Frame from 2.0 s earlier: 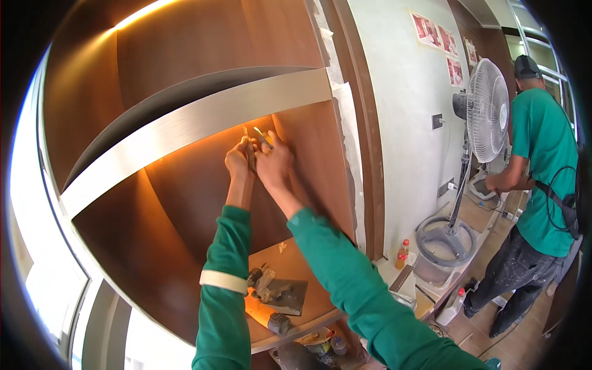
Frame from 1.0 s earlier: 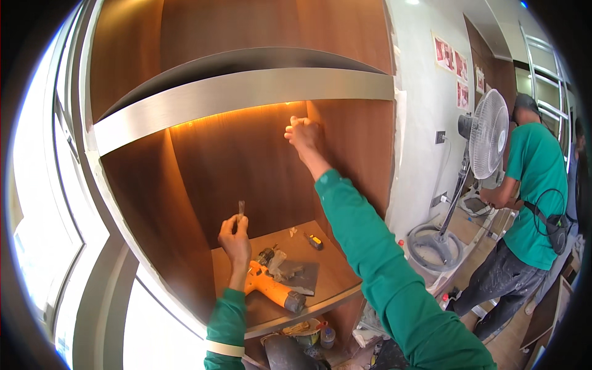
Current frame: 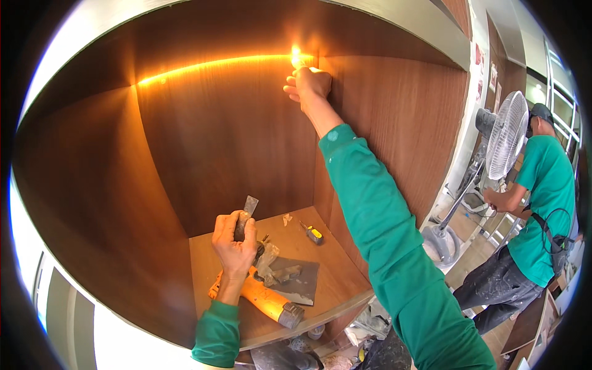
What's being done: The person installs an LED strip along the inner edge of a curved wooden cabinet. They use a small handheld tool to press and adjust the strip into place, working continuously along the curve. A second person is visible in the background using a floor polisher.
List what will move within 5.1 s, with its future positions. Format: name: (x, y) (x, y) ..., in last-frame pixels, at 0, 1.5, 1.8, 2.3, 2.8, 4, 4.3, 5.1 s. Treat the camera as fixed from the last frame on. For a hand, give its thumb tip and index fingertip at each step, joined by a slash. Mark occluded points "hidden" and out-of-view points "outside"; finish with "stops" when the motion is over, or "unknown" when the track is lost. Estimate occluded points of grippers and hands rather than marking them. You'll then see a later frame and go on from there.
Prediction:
narrow wooden-handled scraper: (245, 216) (240, 216) (237, 213) (260, 211) (295, 100) (285, 83) (281, 85) (294, 80)
left hand: (249, 221)/(243, 212) (245, 220)/(239, 211) (242, 215)/(236, 209) (263, 220)/(259, 207) (272, 230)/(267, 219) (274, 234)/(269, 229) stops
right hand: (296, 56)/(293, 74) (300, 64)/(295, 76) (289, 126)/(288, 132) (272, 196)/(270, 210) (306, 78)/(295, 83) (294, 66)/(292, 76) (293, 61)/(292, 71) (303, 66)/(296, 66)

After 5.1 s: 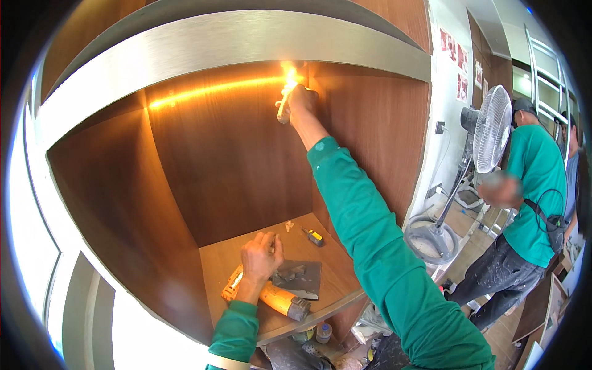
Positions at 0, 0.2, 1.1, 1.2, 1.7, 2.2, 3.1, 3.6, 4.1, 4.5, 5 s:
small yellow and black screwdriver: (314, 237) (314, 237) (302, 235) (303, 237) (304, 188) (307, 89) (305, 84) (306, 83) (303, 82) (298, 84) (303, 83)
narrow wooden-handled scraper: (286, 100) (284, 101) (312, 255) (308, 260) stops
right hand: (292, 86)/(287, 86) (290, 86)/(284, 89) (297, 240)/(299, 237) (299, 237)/(304, 237) (301, 192)/(302, 182) (304, 88)/(310, 88) (303, 83)/(313, 77) (305, 81)/(308, 81) (302, 80)/(310, 80) (297, 85)/(299, 77) (301, 84)/(309, 81)

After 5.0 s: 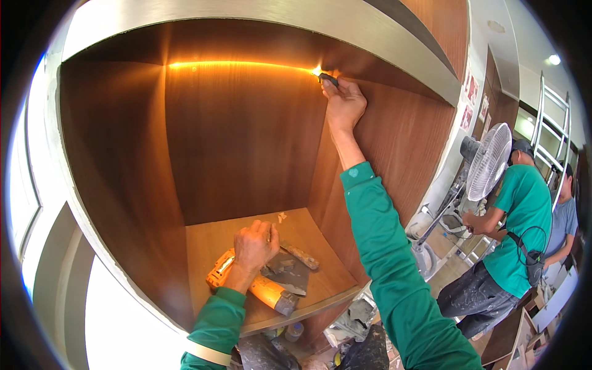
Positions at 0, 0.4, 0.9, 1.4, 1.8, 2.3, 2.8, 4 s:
small yellow and black screwdriver: (327, 80) (327, 83) (320, 83) (278, 197) (247, 146) (232, 81) (196, 103) (197, 100)
narrow wooden-handled scraper: (299, 254) (299, 254) (299, 254) (299, 254) (299, 254) (300, 213) (315, 92) (309, 91)
left hand: (273, 226)/(269, 229) (272, 224)/(268, 231) (266, 224)/(263, 224) (262, 185)/(262, 188) (258, 149)/(262, 154) (243, 85)/(228, 93) (213, 113)/(189, 112) (213, 114)/(187, 114)
right hand: (325, 80)/(333, 79) (329, 89)/(334, 78) (323, 91)/(324, 78) (287, 207)/(291, 199) (303, 232)/(303, 229) (297, 210)/(296, 212) (319, 83)/(305, 87) (310, 83)/(302, 83)

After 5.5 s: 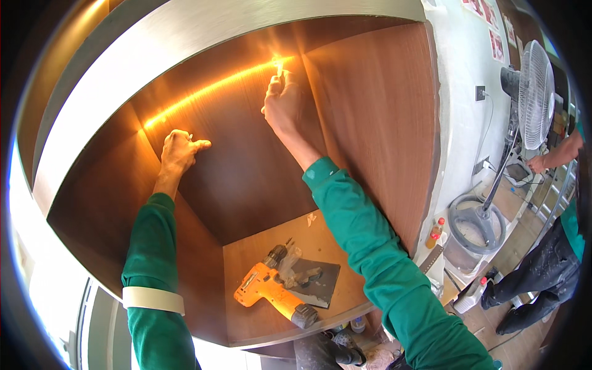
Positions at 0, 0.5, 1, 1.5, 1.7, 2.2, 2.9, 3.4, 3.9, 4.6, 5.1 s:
small yellow and black screwdriver: (190, 137) (190, 139) (192, 136) (190, 142) (191, 140) (190, 141) (257, 171) (274, 101) (273, 94) (301, 148) (317, 100)
narrow wooden-handled scraper: (278, 84) (273, 93) (273, 74) (280, 81) (281, 78) (279, 79) (338, 247) (336, 245) (341, 254) (350, 257) (350, 257)
left hand: (207, 144)/(187, 152) (209, 144)/(188, 153) (210, 141)/(189, 151) (208, 144)/(190, 154) (210, 143)/(191, 154) (209, 144)/(189, 154) (264, 155)/(264, 157) (271, 87)/(281, 89) (268, 70)/(277, 81) (291, 122)/(303, 123) (280, 109)/(268, 82)
right hand: (274, 77)/(275, 75) (279, 74)/(271, 77) (267, 72)/(264, 75) (276, 78)/(273, 76) (279, 78)/(278, 74) (273, 80)/(269, 77) (339, 250)/(335, 236) (336, 252)/(333, 237) (336, 252)/(337, 241) (315, 145)/(313, 136) (314, 91)/(312, 97)

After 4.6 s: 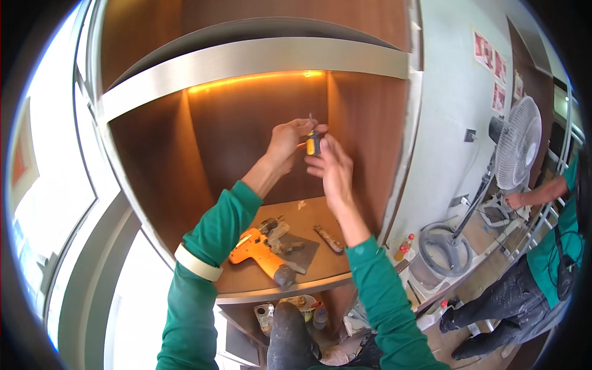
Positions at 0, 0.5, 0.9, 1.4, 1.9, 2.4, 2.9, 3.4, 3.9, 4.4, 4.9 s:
small yellow and black screwdriver: (313, 141) (332, 110) (330, 107) (325, 83) (326, 80) (324, 79) (323, 80) (320, 78) (319, 78) (316, 79) (321, 80)
left hand: (310, 121)/(318, 124) (300, 110)/(296, 87) (304, 107)/(294, 86) (249, 104)/(231, 108) (248, 103)/(233, 107) stops
right hand: (325, 139)/(322, 135) (333, 103)/(329, 107) (327, 108)/(334, 104) (320, 81)/(329, 80) (321, 78)/(329, 77) (320, 77)/(324, 78) (319, 80)/(327, 74) (316, 78)/(322, 78) (317, 82)/(325, 73) (315, 78)/(325, 76) (319, 82)/(326, 77)

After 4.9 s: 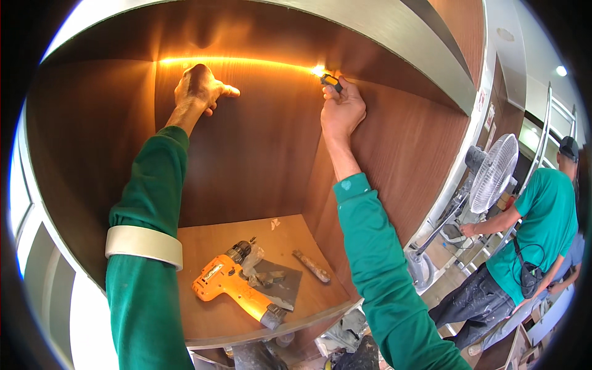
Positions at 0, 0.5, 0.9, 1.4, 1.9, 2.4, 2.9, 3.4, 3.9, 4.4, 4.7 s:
narrow wooden-handled scraper: (312, 266) (312, 266) (312, 266) (312, 266) (313, 267) (295, 141) (295, 78) (304, 83) (306, 82) stops
left hand: (234, 92)/(216, 97) (296, 104)/(295, 76) (319, 100)/(303, 80) (302, 135)/(294, 133) (317, 255)/(303, 259) (285, 127)/(288, 130) (295, 79)/(290, 86) (298, 84)/(297, 91) (304, 82)/(305, 89) (308, 83)/(309, 88) (307, 85)/(306, 82)

